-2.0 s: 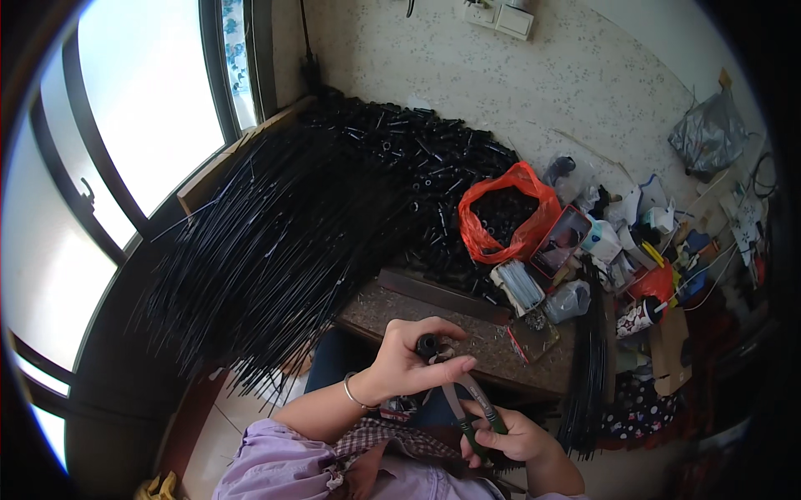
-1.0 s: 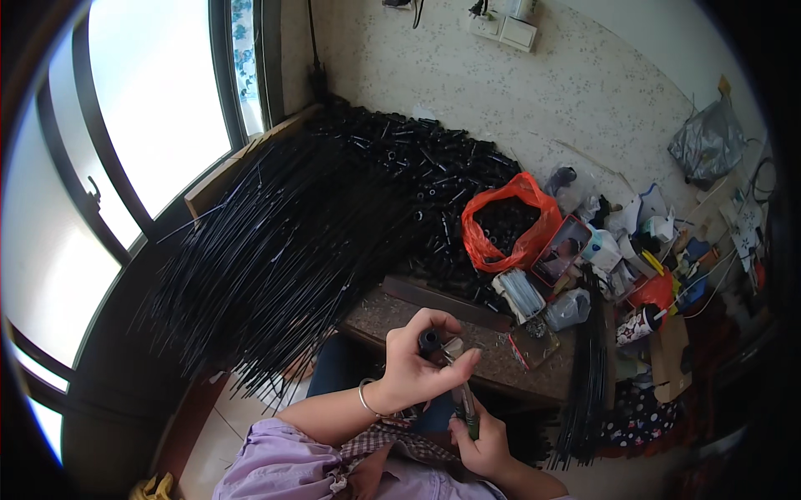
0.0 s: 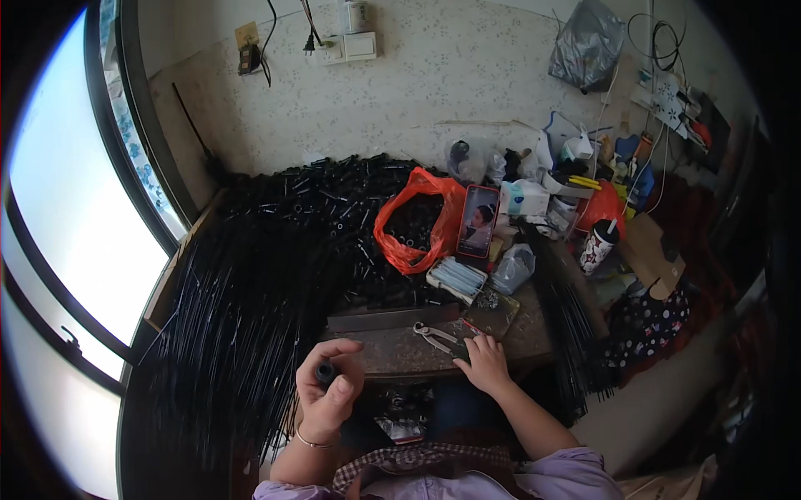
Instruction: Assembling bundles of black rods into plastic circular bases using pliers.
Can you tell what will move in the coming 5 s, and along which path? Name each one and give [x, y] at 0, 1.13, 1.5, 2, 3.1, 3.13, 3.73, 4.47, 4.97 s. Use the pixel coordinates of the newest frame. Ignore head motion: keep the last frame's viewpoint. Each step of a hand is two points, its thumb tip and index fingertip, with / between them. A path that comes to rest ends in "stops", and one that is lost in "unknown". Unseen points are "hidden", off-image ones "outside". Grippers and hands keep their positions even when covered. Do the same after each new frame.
left hand: [347, 383]/[353, 345] [418, 395]/[414, 393] [419, 430]/[413, 427] [431, 398]/[424, 396] [269, 331]/[263, 322] [258, 335]/[251, 325] [217, 328]/[204, 322] [214, 316]/[209, 313] [220, 312]/[209, 313]
right hand: [455, 363]/[470, 343] [577, 338]/[594, 325] [572, 324]/[590, 311] [573, 337]/[590, 323] outside [514, 472]/[487, 472] [454, 354]/[444, 347] stops

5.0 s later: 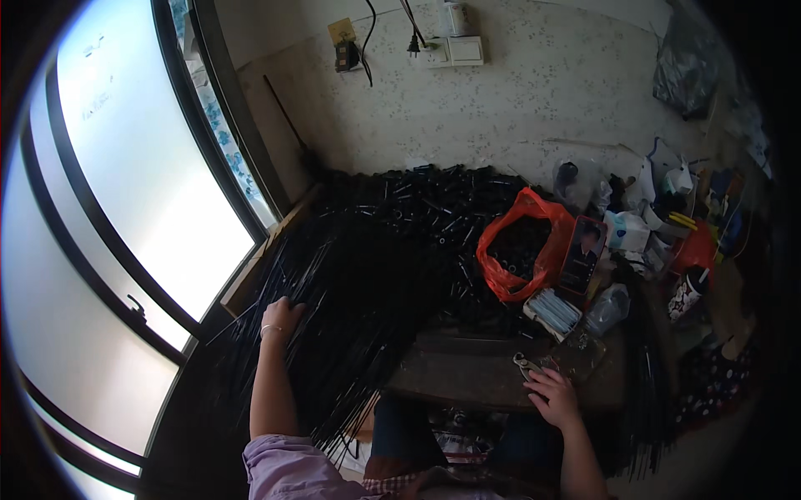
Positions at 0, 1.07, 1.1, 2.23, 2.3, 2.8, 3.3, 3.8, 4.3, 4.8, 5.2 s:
bundle of thin black rods: hidden [219, 320] [222, 315] [483, 269] [491, 280] [489, 337] [482, 318] [495, 371] [493, 367] [479, 361] [478, 365]
left hand: [302, 309]/[290, 308] [258, 310]/[246, 314] [251, 305]/[240, 310] [501, 304]/[502, 291] [498, 312]/[504, 301] [500, 354]/[510, 336] [502, 361]/[511, 348] [490, 411]/[498, 400] [478, 424]/[507, 413] [488, 412]/[505, 393] [487, 419]/[502, 404]
right hand: [531, 396]/[527, 385] [530, 394]/[527, 382] [531, 395]/[527, 382] [480, 390]/[488, 360] [487, 396]/[481, 377] [488, 394]/[475, 393] [504, 408]/[491, 395] [537, 291]/[517, 296] [527, 337]/[509, 344] [489, 406]/[483, 391] [480, 416]/[481, 382]

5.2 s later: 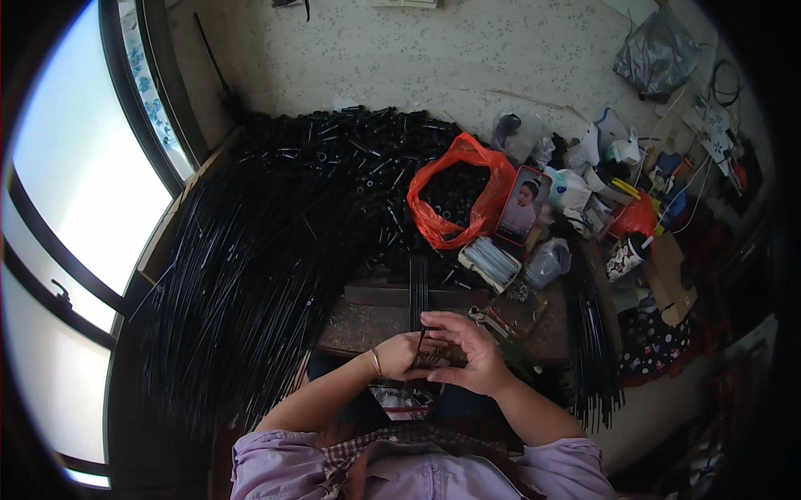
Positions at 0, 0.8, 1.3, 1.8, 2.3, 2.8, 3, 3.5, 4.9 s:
bundle of thin black rods: [418, 319] [419, 319] [420, 315] [414, 296] [426, 294] [417, 292] [416, 299] [414, 303] [411, 327]
thin metal wire: hidden hidden hidden hidden [492, 261] [465, 327] [462, 332] [465, 344] hidden
left hand: [432, 375]/[446, 360] [436, 367]/[433, 348] [438, 366]/[433, 353] [456, 365]/[470, 348] [452, 351]/[464, 338] [455, 339]/[462, 325] [457, 345]/[463, 330] [465, 358]/[468, 340] [401, 375]/[420, 348]
right hand: [429, 376]/[426, 339] [432, 351]/[428, 340] [432, 347]/[426, 327] [473, 258]/[457, 249] [492, 262]/[493, 260] [485, 334]/[476, 317] [481, 345]/[470, 328] [476, 344]/[468, 327] [476, 270]/[476, 269]

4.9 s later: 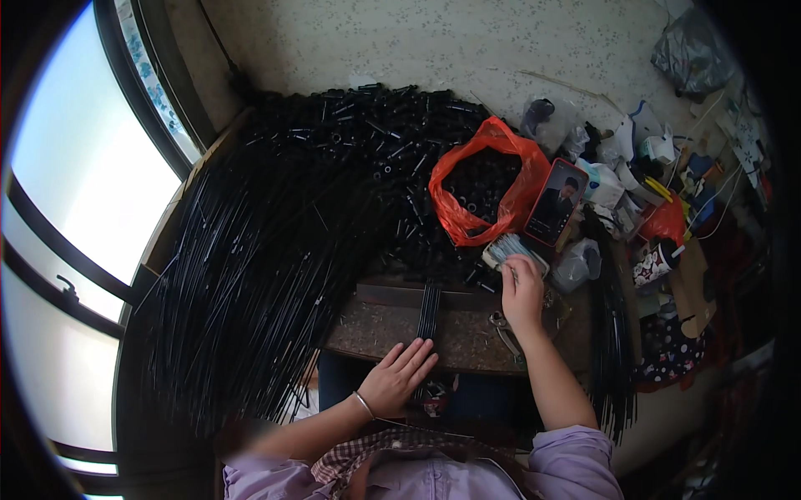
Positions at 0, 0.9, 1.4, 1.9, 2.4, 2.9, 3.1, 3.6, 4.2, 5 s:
thin metal wire: [512, 269] [444, 288] [446, 289] [443, 288] [458, 290] [444, 291] [446, 285] [442, 286] [437, 286] [433, 290]
right hand: [501, 272]/[502, 270] [461, 292]/[457, 287] [462, 292]/[456, 286] [458, 286]/[458, 279] [480, 296]/[473, 292] [465, 292]/[460, 287] [466, 276]/[468, 272] [524, 263]/[527, 261] [472, 289]/[469, 283] [460, 287]/[457, 286]

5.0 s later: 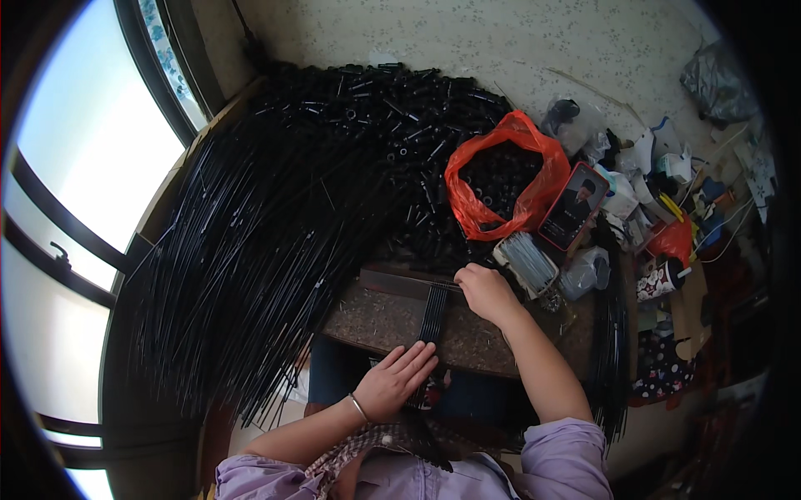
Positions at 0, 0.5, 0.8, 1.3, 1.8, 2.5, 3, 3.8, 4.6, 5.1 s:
bundle of thin black rods: [429, 335] [431, 335] [432, 333] [428, 392] [492, 313] [535, 363] [439, 410] [445, 407] [427, 429] [420, 447]
thin metal wire: [438, 282] [456, 285] [438, 278] hidden hidden hidden hidden [458, 350] [448, 370] [439, 376]
black plastic tubular base: hidden hidden hidden hidden hidden hidden hidden hidden [380, 314] [392, 361]
left hand: [407, 397]/[436, 357] [407, 394]/[437, 357] [427, 414]/[437, 356] [434, 414]/[446, 367] [439, 401]/[445, 398] [494, 443]/[506, 380] [469, 348]/[495, 295] [399, 241]/[401, 234] [414, 326]/[409, 322] [416, 370]/[425, 358]
right hand: [466, 282]/[463, 280] [477, 288]/[476, 282] [458, 299]/[458, 265] [497, 496]/[464, 472] outside/[540, 442] [517, 371]/[499, 358] [461, 360]/[448, 356] [469, 352]/[460, 349] [457, 373]/[452, 370] [442, 381]/[447, 371]

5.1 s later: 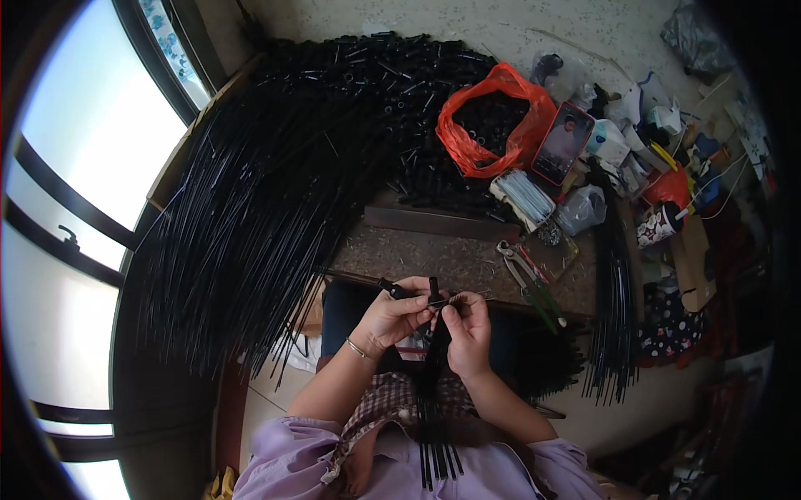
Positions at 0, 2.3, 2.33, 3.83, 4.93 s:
bundle of thin black rods: [432, 381] [432, 380] [432, 381] [425, 382] [422, 327]
black plastic tubular base: [398, 290] [440, 277] [437, 278] [456, 298] [440, 294]
left hand: [422, 297]/[431, 286] [443, 277]/[457, 265] [441, 280]/[452, 265] [440, 328]/[439, 309] [439, 328]/[436, 303]
right hand: [449, 307]/[453, 298] [441, 314]/[438, 315] [441, 314]/[438, 315] [454, 326]/[444, 310] [435, 328]/[439, 314]

